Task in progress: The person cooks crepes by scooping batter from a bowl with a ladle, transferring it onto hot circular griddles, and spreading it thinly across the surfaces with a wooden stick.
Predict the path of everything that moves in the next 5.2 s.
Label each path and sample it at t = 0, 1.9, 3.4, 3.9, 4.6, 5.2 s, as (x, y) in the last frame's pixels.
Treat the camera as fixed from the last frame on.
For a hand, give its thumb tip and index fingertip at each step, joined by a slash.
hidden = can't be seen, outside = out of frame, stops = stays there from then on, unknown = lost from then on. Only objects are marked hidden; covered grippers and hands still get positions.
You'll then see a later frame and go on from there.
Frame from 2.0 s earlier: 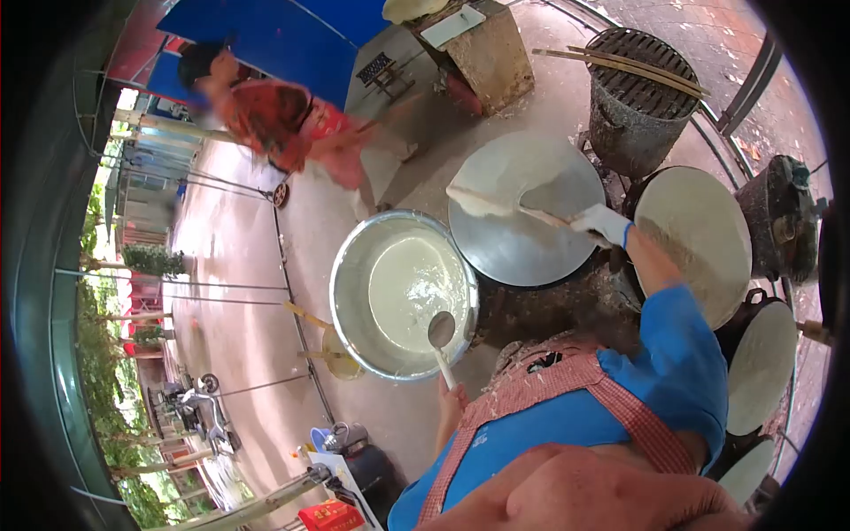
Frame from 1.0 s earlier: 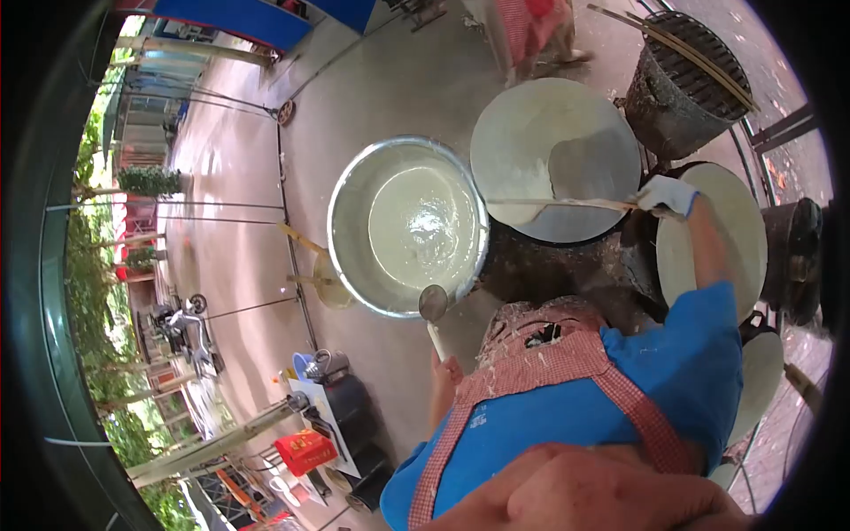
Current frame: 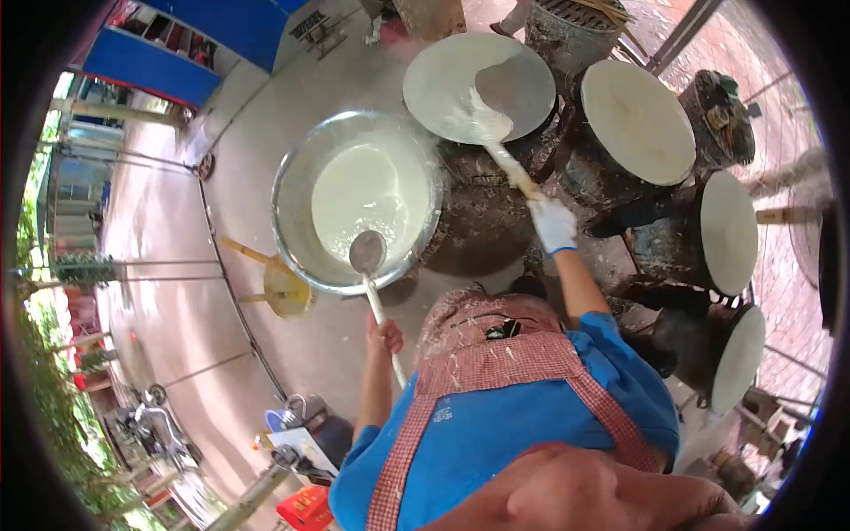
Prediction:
metal ladle with pale handle: (375, 300) (419, 269) (473, 135) (373, 246) (344, 254) (176, 222)
long wooden spreading stick: (509, 163) (528, 90) (522, 137) (434, 167) (383, 248) (257, 157)
left hand: (388, 322)/(376, 303) (425, 285)/(431, 302) (480, 140)/(479, 144) (374, 248)/(378, 248) (346, 228)/(347, 233) (178, 221)/(184, 221)
right hand: (532, 205)/(536, 200) (537, 109)/(535, 113) (555, 177)/(559, 171) (478, 184)/(486, 173) (406, 259)/(423, 254) (307, 213)/(335, 193)

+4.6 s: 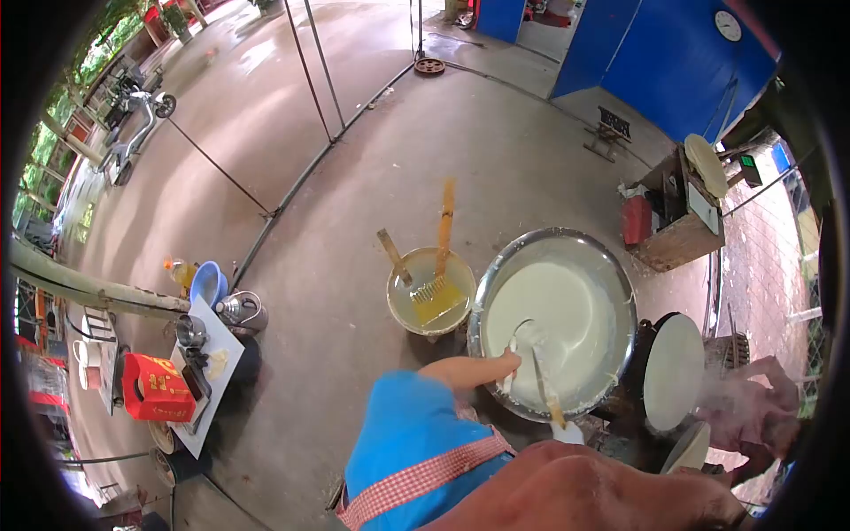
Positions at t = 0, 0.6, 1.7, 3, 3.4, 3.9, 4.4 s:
metal ladle with pale handle: (513, 350) (645, 276) (585, 399) outside outside outside outside
long wooden spreading stick: (546, 392) (678, 335) (534, 466) outside outside outside outside
left hand: (539, 340)/(538, 348) (653, 285)/(653, 298) (585, 397)/(571, 389) outside outside outside outside
right hand: (555, 423)/(563, 430) (647, 409)/(655, 413) (485, 497)/(481, 496) outside outside outside outside

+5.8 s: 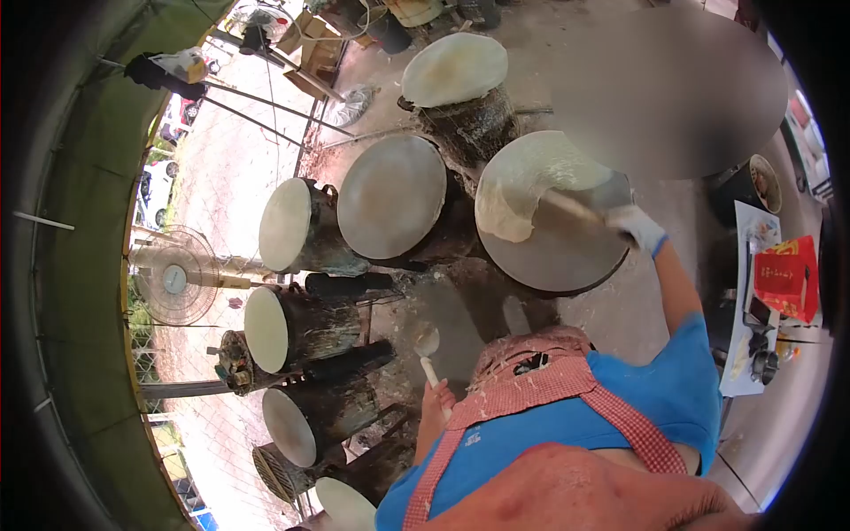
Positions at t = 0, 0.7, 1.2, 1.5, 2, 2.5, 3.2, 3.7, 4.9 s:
metal ladle with pale handle: (429, 370) (423, 392) (398, 383) (393, 390) (403, 392) (415, 378) (434, 376) (414, 373) (461, 294)
long wooden spreading stick: (571, 206) (537, 237) (537, 306) (570, 314) (554, 281) (567, 314) (628, 198) (581, 262) (600, 281)
left hand: (446, 380)/(437, 379) (436, 399)/(428, 398) (402, 390)/(400, 389) (390, 398)/(390, 407) (398, 411)/(409, 396) (410, 394)/(423, 385) (433, 389)/(431, 397) (414, 382)/(421, 373) (464, 304)/(457, 310)
right hand: (608, 224)/(603, 223) (601, 237)/(594, 232) (554, 364)/(560, 356) (559, 366)/(568, 358) (563, 330)/(571, 322) (575, 344)/(582, 336) (629, 246)/(632, 237) (594, 305)/(594, 297) (619, 322)/(621, 310)

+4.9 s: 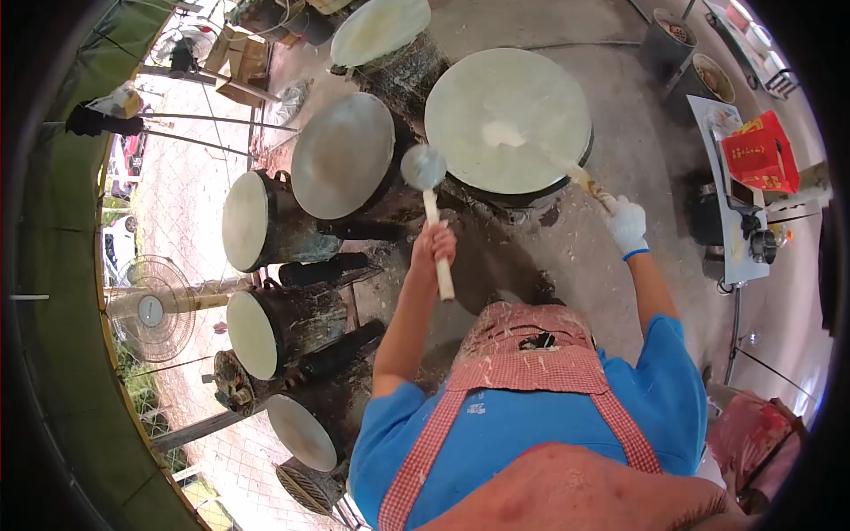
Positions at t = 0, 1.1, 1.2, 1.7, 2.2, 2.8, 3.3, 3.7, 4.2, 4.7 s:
metal ladle with pale handle: (433, 215) (411, 378) (442, 427) (550, 458) (528, 468) outside (371, 505) (319, 295) (323, 156) (260, 173)
long wooden spreading stick: (574, 173) (398, 281) (388, 334) (491, 484) (493, 470) outside (367, 448) (390, 240) (359, 138) (356, 140)
left hand: (439, 224)/(434, 233) (418, 378)/(424, 376) (445, 423)/(448, 424) (547, 457)/(548, 455) (527, 468)/(532, 466) outside (380, 507)/(387, 510) (321, 299)/(320, 304) (329, 160)/(319, 147) (275, 187)/(256, 174)
right hand: (607, 208)/(605, 197) (443, 265)/(445, 257) (421, 306)/(420, 296) (471, 478)/(464, 473) (478, 460)/(466, 454) outside (389, 420)/(389, 407) (454, 233)/(465, 222) (400, 167)/(400, 154) (367, 164)/(377, 158)

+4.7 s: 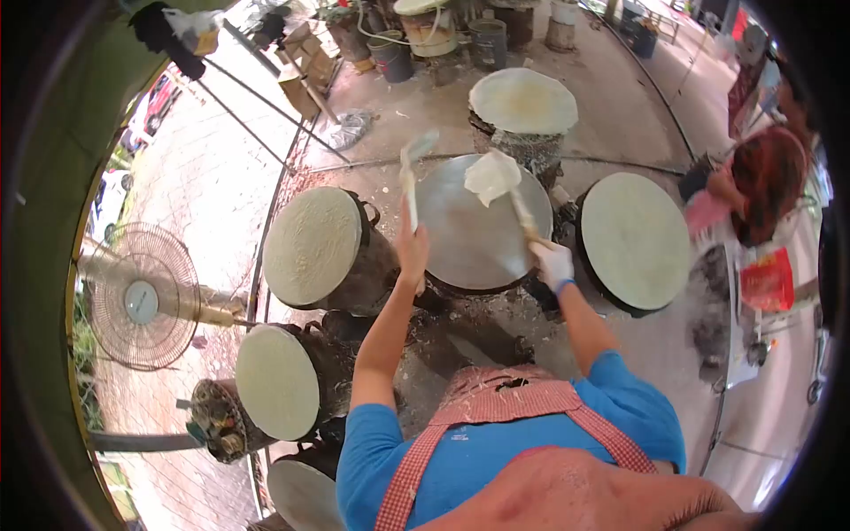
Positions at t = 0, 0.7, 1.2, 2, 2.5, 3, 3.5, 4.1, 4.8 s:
metal ladle with pale handle: (410, 202) (405, 306) (407, 345) (410, 381) (411, 390) (416, 402) (425, 417) (398, 427) (382, 439)
long wooden spreading stick: (523, 215) (506, 220) (492, 225) (495, 221) (496, 200) (470, 187) (462, 203) (522, 301) (536, 284)
left hand: (422, 227)/(405, 201) (409, 335)/(395, 312) (423, 363)/(403, 347) (430, 392)/(416, 383) (431, 400)/(418, 394) (437, 409)/(423, 404) (440, 422)/(428, 419) (411, 435)/(399, 422) (396, 452)/(387, 439)
right hand: (534, 245)/(537, 241) (523, 256)/(520, 252) (530, 242)/(525, 240) (539, 223)/(533, 225) (532, 205)/(524, 206) (514, 197)/(507, 198) (525, 199)/(521, 202) (556, 344)/(556, 334) (549, 323)/(554, 316)

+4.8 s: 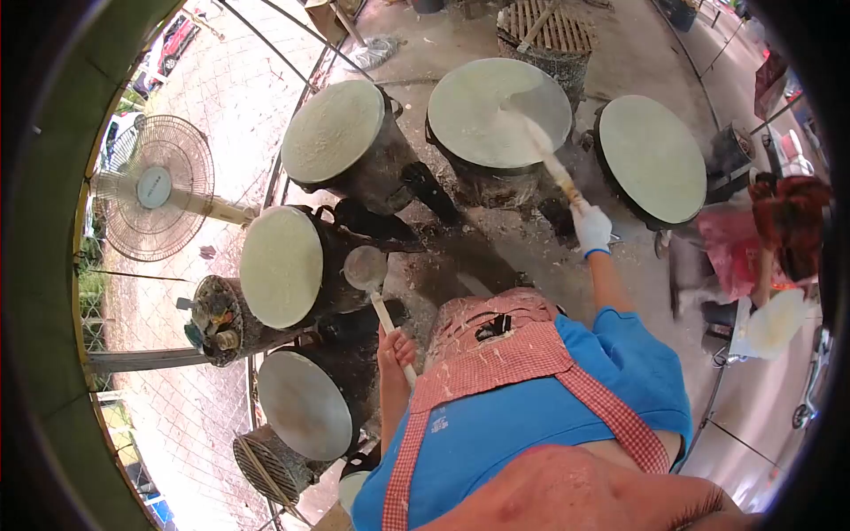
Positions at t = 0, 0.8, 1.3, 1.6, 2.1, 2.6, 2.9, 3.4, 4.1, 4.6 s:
metal ladle with pale handle: (382, 313) (417, 286) (427, 274) (409, 280) (404, 276) (446, 163) (481, 157) (382, 222) (313, 158) (291, 177)
long wooden spreading stick: (554, 165) (560, 117) (555, 76) (569, 107) (564, 115) (569, 139) (529, 160) (429, 166) (340, 138) (347, 140)
left hand: (396, 329)/(388, 316) (419, 295)/(417, 307) (437, 286)/(436, 293) (414, 292)/(413, 305) (406, 282)/(402, 297) (450, 165)/(451, 176) (487, 162)/(485, 167) (383, 216)/(384, 230) (320, 151)/(317, 158) (294, 175)/(296, 178)
right hand: (565, 205)/(570, 201) (573, 156)/(574, 156) (570, 113)/(568, 113) (571, 149)/(568, 148) (574, 141)/(576, 138) (587, 169)/(590, 166) (553, 196)/(556, 188) (474, 193)/(470, 181) (387, 142)/(385, 138) (381, 151)/(384, 146)

